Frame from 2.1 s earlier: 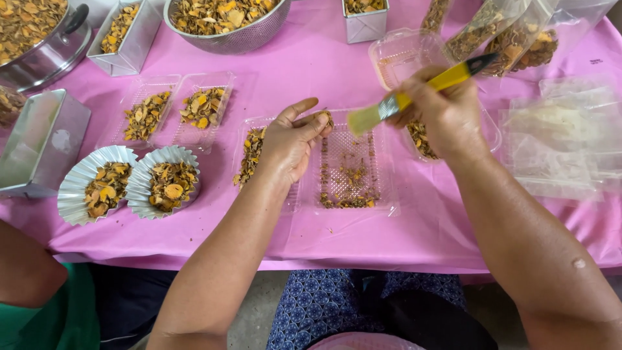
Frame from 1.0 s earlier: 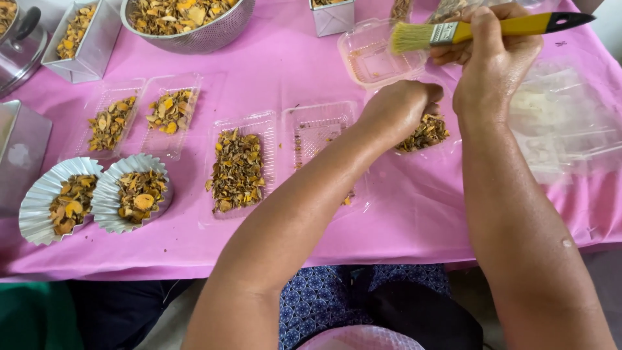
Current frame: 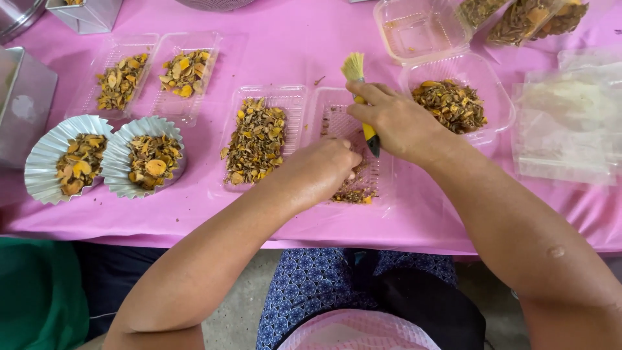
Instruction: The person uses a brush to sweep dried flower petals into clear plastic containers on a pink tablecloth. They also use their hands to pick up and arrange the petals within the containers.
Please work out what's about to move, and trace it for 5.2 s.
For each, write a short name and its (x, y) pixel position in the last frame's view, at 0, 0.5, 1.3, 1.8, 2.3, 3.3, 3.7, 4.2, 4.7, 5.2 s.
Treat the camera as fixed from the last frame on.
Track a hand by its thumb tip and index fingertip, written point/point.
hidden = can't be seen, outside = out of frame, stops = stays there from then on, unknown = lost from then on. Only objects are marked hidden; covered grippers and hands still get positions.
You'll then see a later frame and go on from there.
yellow-handled paintbrush: (363, 105) (362, 105) (359, 106) (356, 106) (357, 105) (435, 59) (431, 59) (429, 62) (439, 60) (441, 54)
small dried yellow-brown petal piece: hidden hidden hidden hidden hidden (334, 104) (344, 71) stops
left hand: (356, 175)/(352, 173) (352, 178)/(376, 179) (333, 182)/(330, 193) (368, 197)/(356, 186) (370, 204)/(376, 194) (333, 104)/(334, 94) (341, 75)/(340, 62) (341, 81)/(338, 67) (344, 80)/(343, 69) (340, 78)/(339, 64)
right hand: (368, 118)/(356, 116) (368, 116)/(356, 115) (366, 116)/(357, 117) (365, 115)/(352, 115) (366, 113)/(356, 118) (411, 48)/(402, 53) (412, 49)/(397, 58) (410, 55)/(395, 62) (425, 53)/(413, 63) (429, 42)/(415, 47)

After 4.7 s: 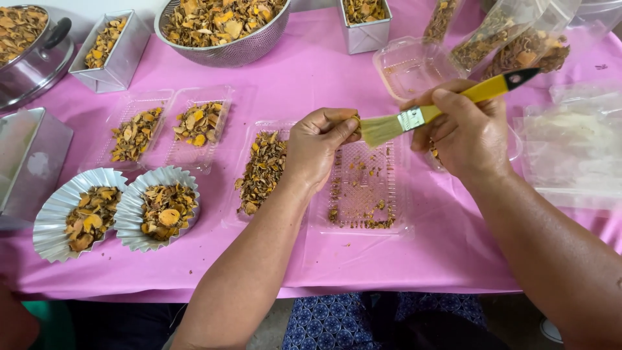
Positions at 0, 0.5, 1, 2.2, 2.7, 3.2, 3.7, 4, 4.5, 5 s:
yellow-handled paintbrush: (450, 103) (452, 98) (435, 109) (549, 50) (396, 132) (385, 141) (389, 137) (383, 142) (368, 157) (363, 161)
clear ribbed plastic clamshell tray with dried petals: (316, 177) (316, 177) (316, 177) (316, 177) (316, 177) (316, 177) (316, 177) (325, 191) (318, 192) (318, 192)
left hand: (355, 124)/(354, 114) (352, 122)/(350, 110) (346, 122)/(344, 112) (450, 148)/(462, 141) (359, 194)/(375, 190) (348, 218)/(391, 219) (347, 179)/(356, 183) (342, 214)/(351, 224) (352, 207)/(354, 223) (365, 237)/(374, 247)
right hand: (436, 97)/(425, 106) (439, 88)/(426, 93) (418, 101)/(417, 111) (537, 28)/(522, 36) (380, 138)/(372, 126) (374, 148)/(364, 136) (378, 140)/(370, 134) (373, 150)/(365, 138) (380, 176)/(355, 174) (383, 184)/(349, 182)

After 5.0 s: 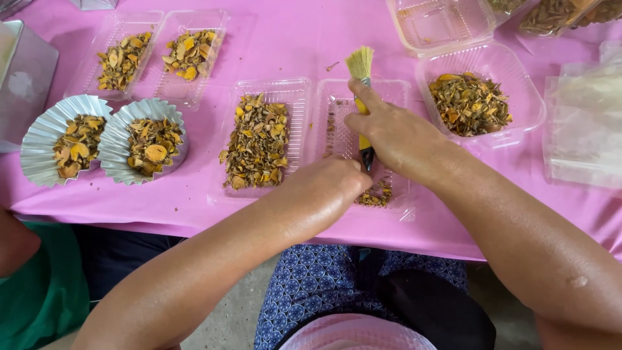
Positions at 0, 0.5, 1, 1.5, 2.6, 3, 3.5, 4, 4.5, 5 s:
yellow-handled paintbrush: (363, 109) (364, 105) (363, 107) (371, 98) (390, 77) (411, 63) (451, 47) (445, 52) outside outside
clear ribbed plastic clamshell tray with dried petals: (310, 139) (310, 139) (310, 139) (310, 139) (310, 139) (300, 131) (306, 136) stops
small dried yellow-brown petal piece: hidden hidden hidden hidden hidden hidden (335, 92) (323, 71) (441, 70) hidden
left hand: (352, 190)/(361, 201) (356, 197)/(373, 212) (340, 188)/(339, 202) (352, 169)/(352, 184) (377, 192)/(377, 197) (351, 160)/(363, 162) (338, 96)/(338, 91) (321, 77)/(322, 68) (437, 76)/(440, 69) (454, 104)/(496, 87)
right hand: (382, 136)/(346, 132) (377, 130)/(350, 129) (378, 136)/(353, 130) (370, 117)/(358, 110) (369, 89)/(362, 78) (392, 66)/(387, 58) (431, 31)/(415, 43) (432, 38)/(418, 45) outside outside

